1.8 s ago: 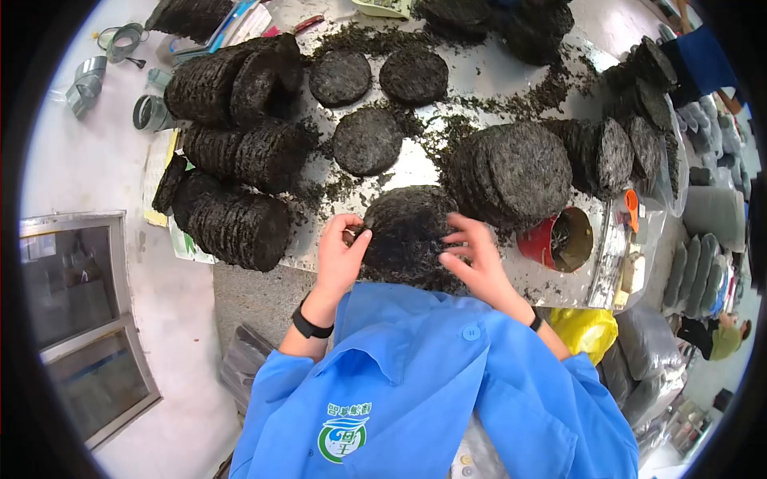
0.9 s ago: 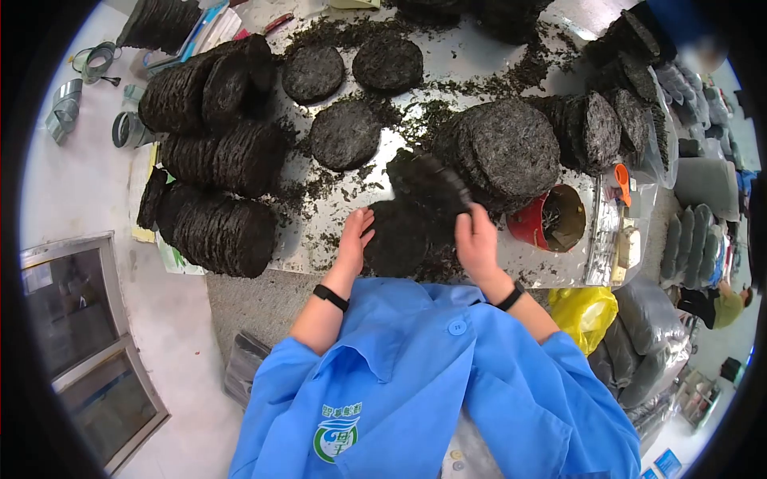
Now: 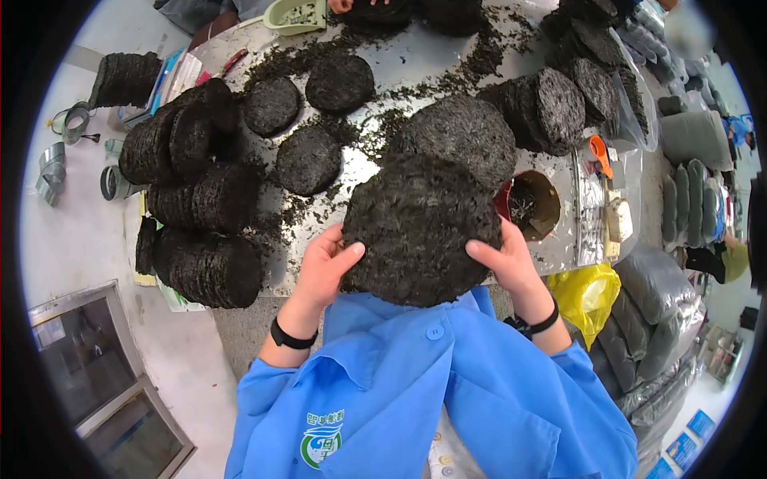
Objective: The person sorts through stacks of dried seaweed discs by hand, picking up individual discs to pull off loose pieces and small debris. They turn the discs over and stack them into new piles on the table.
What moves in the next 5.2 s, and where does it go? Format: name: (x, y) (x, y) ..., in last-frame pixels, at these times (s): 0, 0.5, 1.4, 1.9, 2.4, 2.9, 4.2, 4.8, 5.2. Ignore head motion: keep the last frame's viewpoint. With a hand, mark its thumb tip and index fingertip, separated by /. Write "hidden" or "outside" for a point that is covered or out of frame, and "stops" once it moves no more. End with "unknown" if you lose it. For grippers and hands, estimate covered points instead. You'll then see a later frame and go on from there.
dried seaweed disc: (421, 230) (505, 228) (577, 258) (542, 222) (398, 226) hidden hidden hidden hidden
dried seaweed disc: (365, 248) (365, 248) hidden hidden (365, 255) (366, 255) (466, 152) stops
dried seaweed disc: hidden hidden hidden hidden hidden hidden (403, 226) (364, 248) (370, 231)
left hand: (362, 246)/(365, 222) (499, 230)/(509, 224) (553, 221)/(546, 208) (478, 207)/(476, 199) (359, 258)/(325, 248) (310, 259)/(329, 252) (391, 235)/(365, 213) (326, 292)/(339, 291) (322, 251)/(315, 227)
right hand: (466, 247)/(463, 213) (527, 248)/(524, 224) (596, 278)/(594, 265) (579, 247)/(575, 228) (442, 276)/(439, 254) (399, 244)/(392, 230) (472, 260)/(469, 250) (407, 247)/(398, 230) (415, 241)/(412, 211)

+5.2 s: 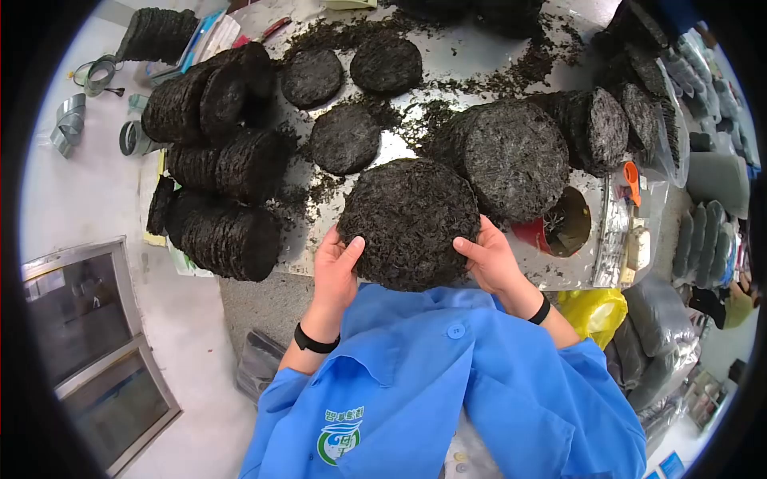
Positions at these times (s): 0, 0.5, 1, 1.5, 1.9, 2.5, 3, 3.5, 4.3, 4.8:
dried seaweed disc: (409, 224) (444, 218) (497, 248) (541, 272) (560, 282) (535, 198) (506, 157) stops
dried seaweed disc: hidden hidden (413, 225) (413, 225) (413, 225) (413, 225) (410, 234) (397, 213) (435, 227) (550, 262)
left hand: (358, 238)/(352, 212) (423, 235)/(425, 208) (534, 237)/(545, 229) (593, 226)/(594, 221) (585, 219)/(589, 213) (426, 196)/(432, 195) (390, 233)/(374, 217) (350, 217)/(361, 212) (388, 266)/(384, 257) (536, 269)/(537, 265)
right hand: (456, 241)/(455, 210) (487, 245)/(488, 211) (548, 257)/(540, 229) (590, 286)/(587, 267) (606, 298)/(606, 279) (605, 220)/(599, 200) (427, 273)/(432, 235) (415, 240)/(417, 225) (457, 273)/(451, 237) (553, 308)/(557, 277)

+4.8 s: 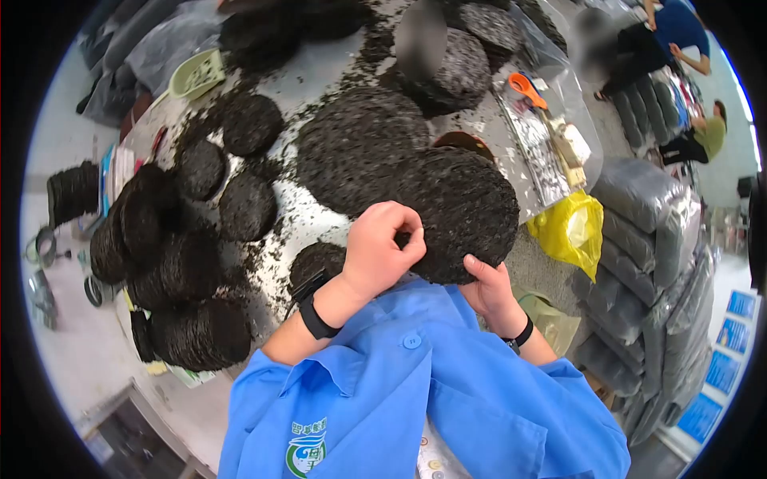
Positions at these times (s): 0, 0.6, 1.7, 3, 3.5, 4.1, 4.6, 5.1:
tall stack of seaweed discs: (362, 146) (362, 146) (362, 146) (378, 156) (328, 180) (325, 240) (333, 259) (331, 252)
dried seaweed disc: (448, 216) (505, 214) (386, 144) hidden hidden hidden hidden hidden
dried seaweed disc: (319, 271) (319, 271) (311, 269) (370, 146) hidden hidden hidden hidden
left hand: (418, 233)/(414, 229) (496, 216)/(496, 214) (301, 282)/(295, 278) (383, 180)/(358, 143) (268, 203)/(260, 191) (242, 275)/(248, 270) (260, 291)/(272, 283) (264, 282)/(276, 273)
right hand: (468, 259)/(462, 226) (523, 247)/(518, 221) (382, 282)/(384, 262) (438, 219)/(434, 223) (404, 152)/(390, 154) (378, 179)/(365, 186) (376, 206)/(366, 214) (373, 203)/(362, 212)

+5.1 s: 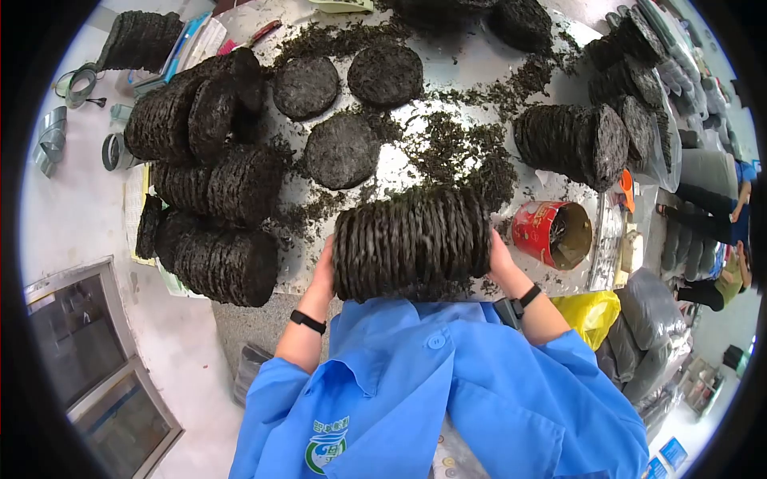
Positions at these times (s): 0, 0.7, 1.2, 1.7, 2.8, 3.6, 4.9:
tall stack of seaweed discs: (412, 243) (412, 239) (408, 242) (422, 224) (460, 273) (452, 269) (451, 267)
left hand: (335, 243)/(349, 238) (341, 229)/(338, 227) (351, 250)/(339, 235) (360, 202)/(354, 205) (481, 259)/(486, 257) (489, 256)/(489, 251) (462, 290)/(469, 283)
right hand: (487, 226)/(467, 225) (466, 231)/(482, 217) (434, 248)/(497, 212) (463, 229)/(490, 205) (511, 229)/(494, 231) (520, 227)/(501, 229) (489, 210)/(485, 214)

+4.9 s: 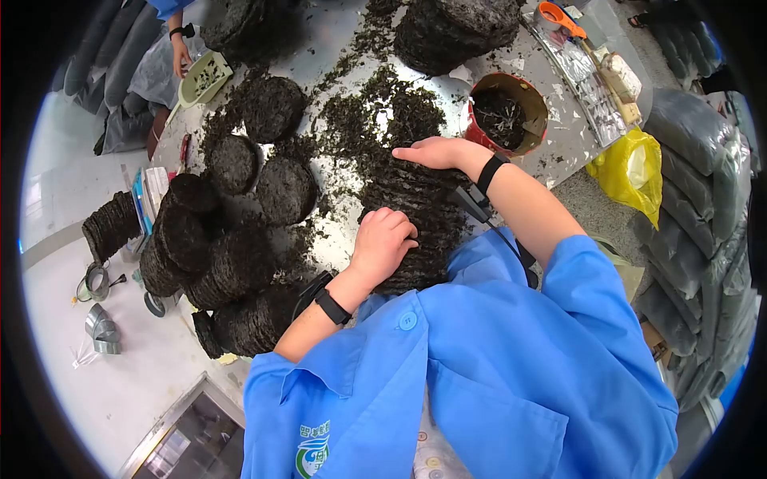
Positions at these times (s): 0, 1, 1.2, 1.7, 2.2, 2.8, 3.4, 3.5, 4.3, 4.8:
tall stack of seaweed discs: (411, 224) (381, 200) (388, 209) (319, 146) (331, 33) (325, 41) stops
dried seaweed disc: (285, 189) (285, 189) (285, 189) (285, 189) (285, 189) (288, 195) (319, 191) (335, 172) (348, 185) (348, 185)
dried seaweed disc: hidden hidden hidden hidden hidden hidden (318, 233) (319, 244) (414, 178) (402, 195)
dried seaweed disc: hidden hidden hidden hidden hidden hidden (273, 281) (273, 281) (318, 265) (334, 248)
left hand: (414, 245)/(412, 236) (343, 251)/(320, 231) (349, 243)/(329, 230) (278, 220)/(245, 193) (353, 36)/(321, 6) (291, 210)/(260, 210) (299, 250)/(299, 240) (301, 262)/(300, 254) (343, 277)/(313, 257) (327, 246)/(315, 238)
right hand: (394, 154)/(413, 154) (439, 173)/(445, 148) (434, 205)/(445, 156) (394, 160)/(387, 110) (364, 55)/(346, 48) (309, 212)/(280, 196) (340, 196)/(335, 185) (359, 172)/(357, 163) (427, 193)/(428, 175) (418, 203)/(419, 186)

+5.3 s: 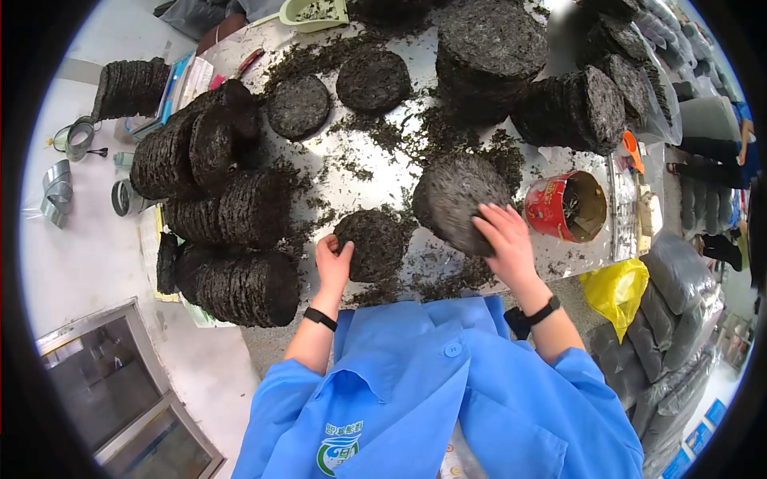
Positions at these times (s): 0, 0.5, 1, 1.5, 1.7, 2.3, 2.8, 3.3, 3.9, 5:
dried seaweed disc: (368, 245) (385, 240) (406, 244) (474, 184) (461, 198) (462, 189) (464, 191) (479, 197) (510, 193) (539, 213)
left hand: (350, 244)/(329, 235) (362, 248)/(339, 239) (368, 254)/(369, 240) (383, 241)/(386, 240) (404, 212)/(403, 212) (442, 208)/(438, 196) (406, 209)/(406, 206) (451, 214)/(444, 202) (486, 210)/(483, 209) (549, 182)/(548, 167)
right hand: (480, 248)/(478, 219) (404, 267)/(415, 246) (444, 249)/(436, 233) (493, 238)/(481, 209) (489, 226)/(513, 199) (490, 218)/(488, 188) (491, 221)/(501, 195) (497, 206)/(498, 197) (508, 224)/(517, 203) (543, 234)/(538, 217)

